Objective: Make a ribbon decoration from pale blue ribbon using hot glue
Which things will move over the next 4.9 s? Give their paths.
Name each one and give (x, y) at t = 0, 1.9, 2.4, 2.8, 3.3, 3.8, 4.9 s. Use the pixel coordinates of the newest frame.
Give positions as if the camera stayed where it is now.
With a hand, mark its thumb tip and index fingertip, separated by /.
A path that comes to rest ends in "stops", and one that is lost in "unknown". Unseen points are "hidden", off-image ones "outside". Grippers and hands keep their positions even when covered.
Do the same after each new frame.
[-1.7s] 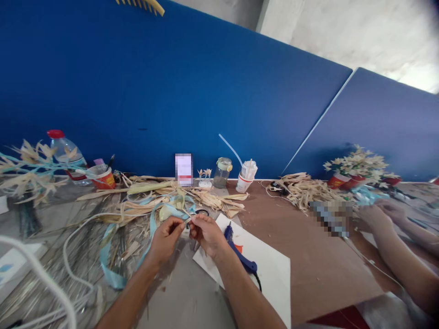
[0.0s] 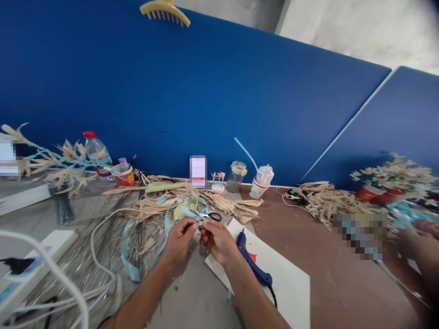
small pale corn husk piece: (199, 224) (183, 216) (186, 217) (189, 218) (197, 222) (198, 222) (189, 214)
left hand: (197, 224)/(198, 228) (186, 215)/(185, 217) (189, 217)/(189, 215) (189, 217)/(189, 217) (192, 217)/(191, 223) unknown
right hand: (202, 223)/(204, 227) (201, 234)/(194, 229) (201, 233)/(197, 234) (205, 224)/(201, 226) (201, 222)/(204, 226) (201, 222)/(203, 224) (203, 229)/(205, 228)

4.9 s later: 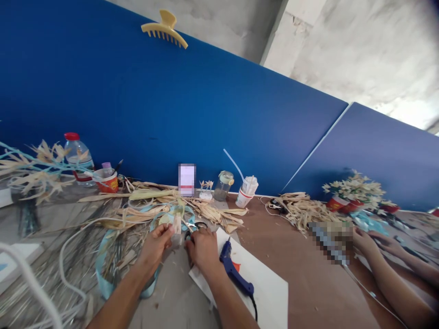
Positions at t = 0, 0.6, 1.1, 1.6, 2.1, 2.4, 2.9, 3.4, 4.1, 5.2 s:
black-handled scissors: (193, 226) (204, 213) (188, 222) (181, 231) (182, 235) (195, 226) (197, 227) (197, 226) (193, 230) (175, 242)
small pale corn husk piece: (176, 225) (171, 223) (169, 222) (170, 222) (175, 226) (177, 227) (180, 227) (183, 230) (184, 232) (166, 225)
left hand: (177, 226)/(172, 232) (174, 226)/(169, 228) (171, 224)/(165, 226) (170, 226)/(166, 228) (177, 230)/(173, 233) (178, 230)/(174, 233) (181, 229)/(176, 234) (185, 233)/(180, 237) (186, 234)/(182, 235) (170, 225)/(163, 225)
right hand: (188, 240)/(191, 238) (214, 217)/(211, 224) (206, 220)/(201, 227) (191, 226)/(187, 236) (184, 236)/(181, 234) (192, 229)/(190, 223) (190, 230)/(195, 219) (190, 231)/(195, 219) (189, 234)/(191, 223) (175, 255)/(172, 237)

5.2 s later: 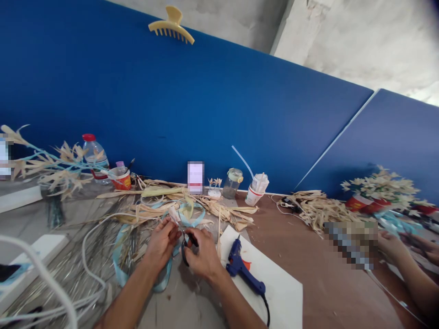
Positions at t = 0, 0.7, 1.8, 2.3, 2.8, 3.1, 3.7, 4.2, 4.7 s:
black-handled scissors: (185, 238) (186, 235) (186, 235) (186, 236) (187, 236) (196, 231) (211, 218) stops
small pale corn husk piece: (176, 220) (179, 217) (179, 216) (178, 216) (177, 216) (175, 216) (178, 227) (191, 238) (192, 236)
left hand: (179, 221)/(173, 220) (184, 223)/(179, 221) (182, 220)/(178, 220) (181, 219)/(178, 222) (181, 219)/(178, 222) (181, 219)/(178, 221) (187, 229)/(186, 226) (191, 240)/(197, 236) (182, 236)/(191, 231)
right hand: (186, 249)/(182, 232) (188, 247)/(184, 232) (188, 246)/(184, 231) (189, 246)/(184, 232) (192, 244)/(185, 232) (196, 234)/(195, 223) (209, 223)/(210, 212) stops

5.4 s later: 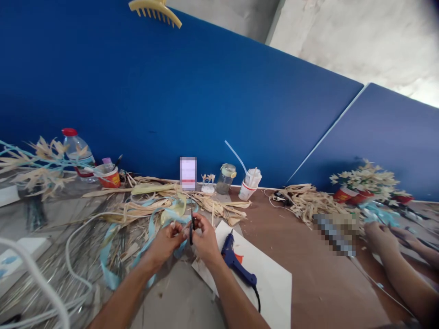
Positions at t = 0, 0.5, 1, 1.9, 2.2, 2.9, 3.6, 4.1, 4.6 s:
black-handled scissors: (192, 224) (185, 229) (178, 234) (176, 234) (175, 235) (195, 223) (196, 224) (185, 234) (199, 223)
small pale corn husk piece: (185, 229) (181, 227) (168, 219) (167, 212) (166, 212) (171, 219) (185, 226) (171, 230) (181, 226)
left hand: (191, 233)/(182, 235) (184, 226)/(179, 230) (171, 217)/(167, 218) (169, 217)/(165, 220) (169, 217)/(166, 220) (175, 218)/(171, 223) (185, 227)/(180, 232) (171, 217)/(167, 219) (182, 225)/(178, 228)

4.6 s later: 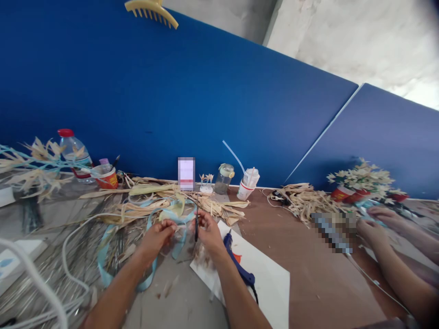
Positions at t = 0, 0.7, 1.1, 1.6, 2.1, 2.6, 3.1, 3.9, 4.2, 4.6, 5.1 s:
black-handled scissors: (197, 223) (195, 223) (182, 230) (180, 233) (180, 234) (188, 236) (187, 241) (187, 242) (189, 243) (194, 233) (194, 226)
small pale corn husk piece: (179, 226) (181, 227) (166, 228) (167, 228) (167, 229) (165, 226) (165, 225) (166, 227) (166, 226) (161, 223) (171, 223)
left hand: (180, 225)/(175, 228) (180, 223)/(176, 227) (167, 213)/(165, 219) (167, 214)/(165, 220) (168, 214)/(165, 220) (164, 215)/(163, 219) (165, 219)/(163, 223) (166, 220)/(165, 224) (166, 220)/(165, 224) (161, 214)/(158, 220) (171, 216)/(169, 223)
right hand: (190, 226)/(194, 214) (191, 225)/(193, 216) (185, 240)/(182, 232) (183, 242)/(180, 237) (183, 244)/(181, 238) (191, 244)/(190, 239) (192, 250)/(191, 246) (193, 253)/(191, 248) (194, 251)/(190, 248) (197, 240)/(190, 232) (200, 232)/(200, 215)

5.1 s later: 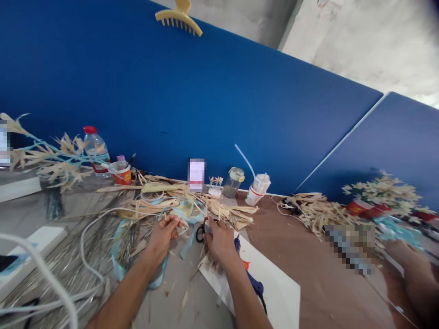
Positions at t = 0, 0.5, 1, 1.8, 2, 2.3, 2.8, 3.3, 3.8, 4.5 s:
small pale corn husk piece: (182, 222) (184, 224) (186, 224) (172, 218) (178, 222) (189, 228) (200, 230) (198, 228) (202, 224) (199, 227)
left hand: (183, 215)/(179, 222) (184, 216)/(180, 222) (185, 217)/(181, 222) (176, 212)/(172, 217) (183, 215)/(179, 221) (191, 222)/(187, 228) (200, 234)/(198, 244) (202, 241)/(201, 246) (194, 228)/(192, 233) (195, 229)/(193, 231)
right hand: (208, 234)/(209, 216) (205, 231)/(206, 214) (201, 227)/(197, 221) (201, 226)/(200, 237) (211, 222)/(206, 221) (200, 231)/(193, 216) (202, 228)/(198, 233) (200, 227)/(197, 233) (206, 223)/(205, 230) (201, 227)/(202, 235)

